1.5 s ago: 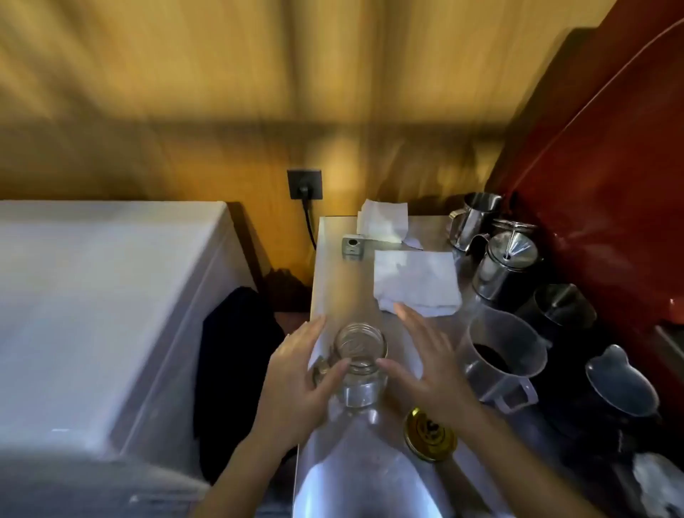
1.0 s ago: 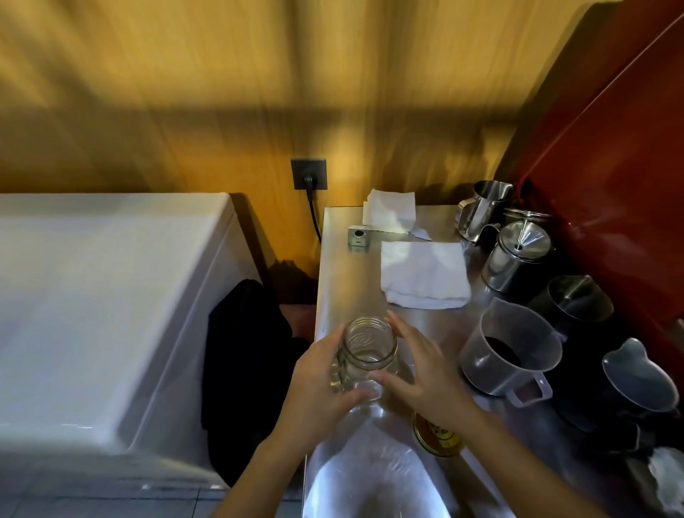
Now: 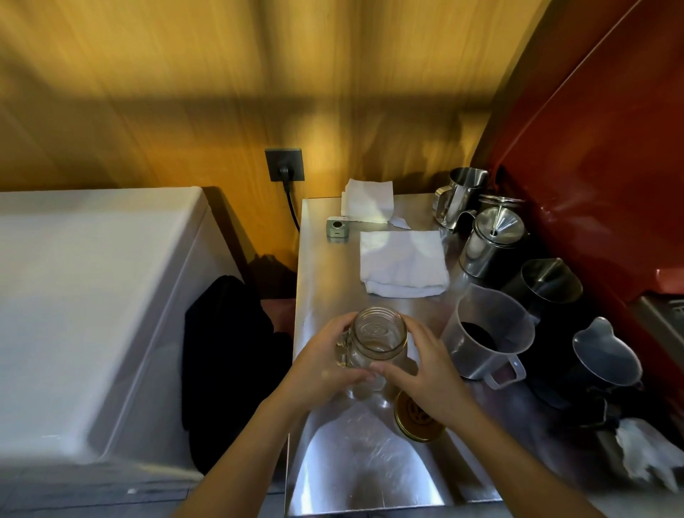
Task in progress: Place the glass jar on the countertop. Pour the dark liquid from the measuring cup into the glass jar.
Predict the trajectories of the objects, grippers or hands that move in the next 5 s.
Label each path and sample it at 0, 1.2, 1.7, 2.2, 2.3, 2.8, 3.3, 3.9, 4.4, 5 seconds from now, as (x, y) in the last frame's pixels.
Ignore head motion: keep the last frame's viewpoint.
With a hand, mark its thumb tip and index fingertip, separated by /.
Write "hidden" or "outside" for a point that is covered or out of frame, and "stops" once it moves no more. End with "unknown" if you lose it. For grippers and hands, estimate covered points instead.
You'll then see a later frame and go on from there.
clear plastic measuring cup: (486, 334) (486, 334) (470, 329) (464, 304) (463, 299) (451, 289) (442, 296) (426, 286) (419, 285) (405, 287)
left hand: (382, 377)/(372, 314) (373, 383)/(349, 354) (377, 386)/(360, 351) (348, 360)/(346, 375) (349, 360)/(345, 373) (346, 366)/(351, 378) (372, 386)/(353, 356) (373, 384)/(352, 344) stops
right hand: (368, 361)/(383, 314) (504, 365)/(501, 377) (504, 337)/(492, 336) (509, 300)/(504, 292) (510, 292)/(504, 282) (474, 265)/(464, 254) (457, 263)/(450, 257) (411, 260)/(416, 256) (397, 269)/(401, 261) (376, 290)/(385, 277)

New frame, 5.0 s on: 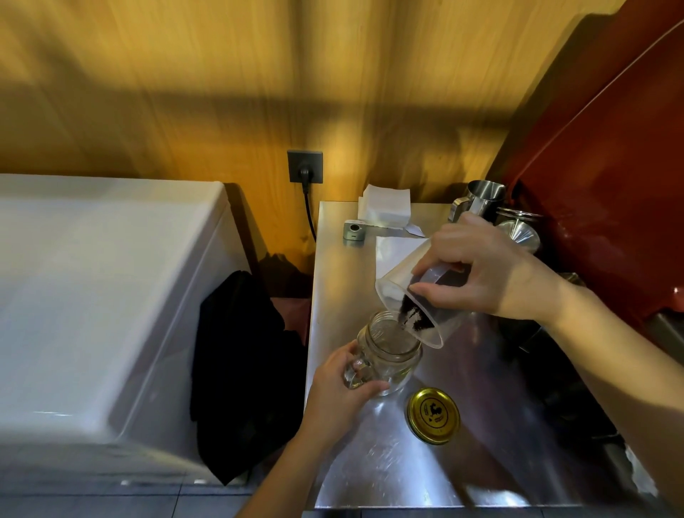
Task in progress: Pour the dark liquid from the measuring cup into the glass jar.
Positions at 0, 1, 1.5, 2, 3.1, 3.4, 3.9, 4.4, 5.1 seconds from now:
clear plastic measuring cup: (435, 287) (418, 288) stops
right hand: (410, 287)/(417, 276) (391, 296)/(407, 287) (394, 303)/(403, 291) (392, 300)/(405, 293) (390, 300)/(405, 292) (389, 301)/(403, 295) (389, 300)/(404, 293) (389, 300)/(405, 296) (390, 305)/(408, 301)

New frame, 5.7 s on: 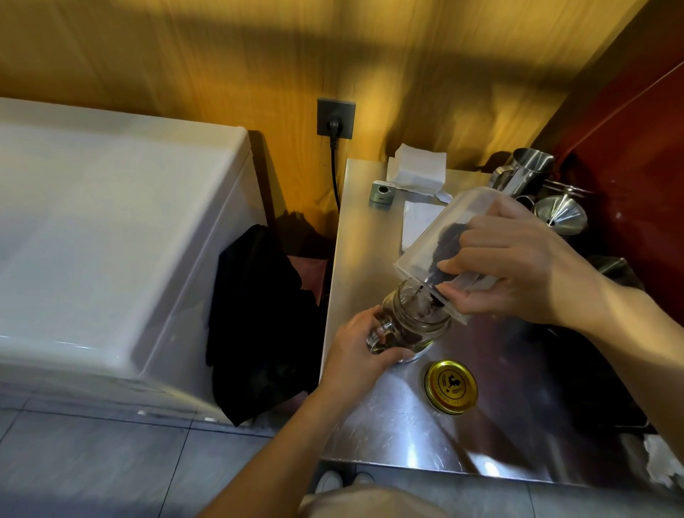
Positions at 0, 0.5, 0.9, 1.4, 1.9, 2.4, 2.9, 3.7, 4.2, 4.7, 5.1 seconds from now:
clear plastic measuring cup: (458, 253) (465, 252) (460, 255) (458, 254) (458, 252) (458, 253) (455, 265) (457, 272) (470, 269) (504, 253) (517, 288)
right hand: (434, 269)/(452, 266) (442, 269)/(454, 267) (437, 273)/(452, 270) (434, 277)/(451, 273) (438, 278)/(454, 275) (439, 284)/(458, 286) (440, 293)/(460, 296) (443, 307)/(464, 309) (448, 311)/(471, 316) (489, 270)/(490, 260) (564, 279)/(559, 298)

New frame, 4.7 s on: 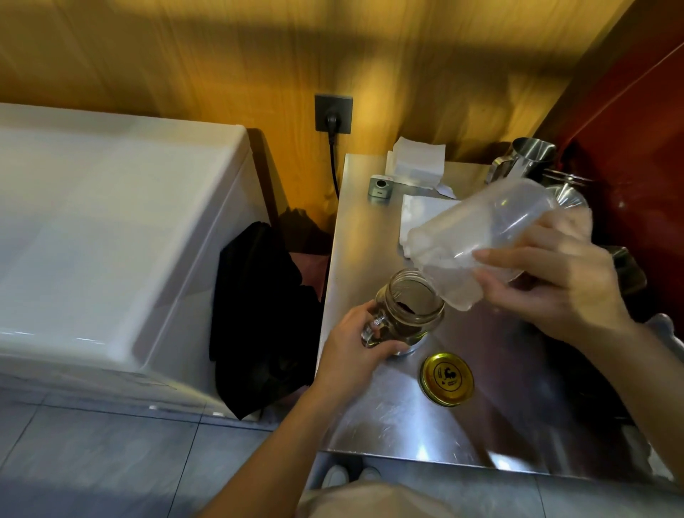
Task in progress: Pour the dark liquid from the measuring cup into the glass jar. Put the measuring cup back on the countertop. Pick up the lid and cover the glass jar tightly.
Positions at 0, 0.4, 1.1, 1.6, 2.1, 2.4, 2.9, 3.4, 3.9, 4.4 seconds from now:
clear plastic measuring cup: (483, 240) (505, 279) (503, 291) (509, 286) stops
gold metal jar lid: (447, 379) (447, 379) (447, 379) (447, 379) (444, 379) (451, 370) (466, 301) (427, 291) (419, 298) (419, 300)
left hand: (407, 341)/(387, 304) (408, 343)/(395, 306) (405, 344)/(392, 310) (398, 350)/(389, 312) (400, 343)/(390, 310) (401, 351)/(382, 303) (427, 348)/(390, 271) (420, 344)/(400, 279) (418, 342)/(398, 283) (417, 341)/(396, 285)
right hand: (473, 259)/(476, 249) (558, 268)/(553, 288) (549, 305)/(538, 312) (527, 332)/(545, 316) (419, 394)/(449, 361) (426, 382)/(452, 352) (438, 325)/(467, 280) (413, 320)/(412, 264) (417, 325)/(392, 274) (425, 325)/(381, 277)

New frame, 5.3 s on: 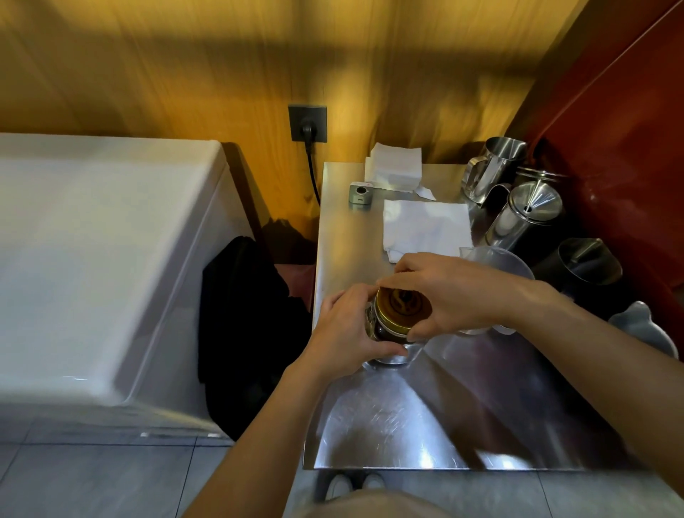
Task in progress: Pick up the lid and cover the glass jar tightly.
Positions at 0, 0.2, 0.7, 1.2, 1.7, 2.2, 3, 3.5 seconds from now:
left hand: (411, 347)/(385, 294) (412, 344)/(386, 296) (410, 347)/(386, 295) (410, 347)/(384, 296) (408, 352)/(389, 295) (408, 352)/(388, 303) (411, 357)/(387, 303) (414, 365)/(397, 296)
right hand: (399, 338)/(370, 282) (390, 340)/(382, 275) (399, 334)/(376, 287) (388, 327)/(395, 272) (393, 342)/(372, 291) (377, 336)/(377, 299) (368, 328)/(389, 299) (370, 329)/(398, 299)

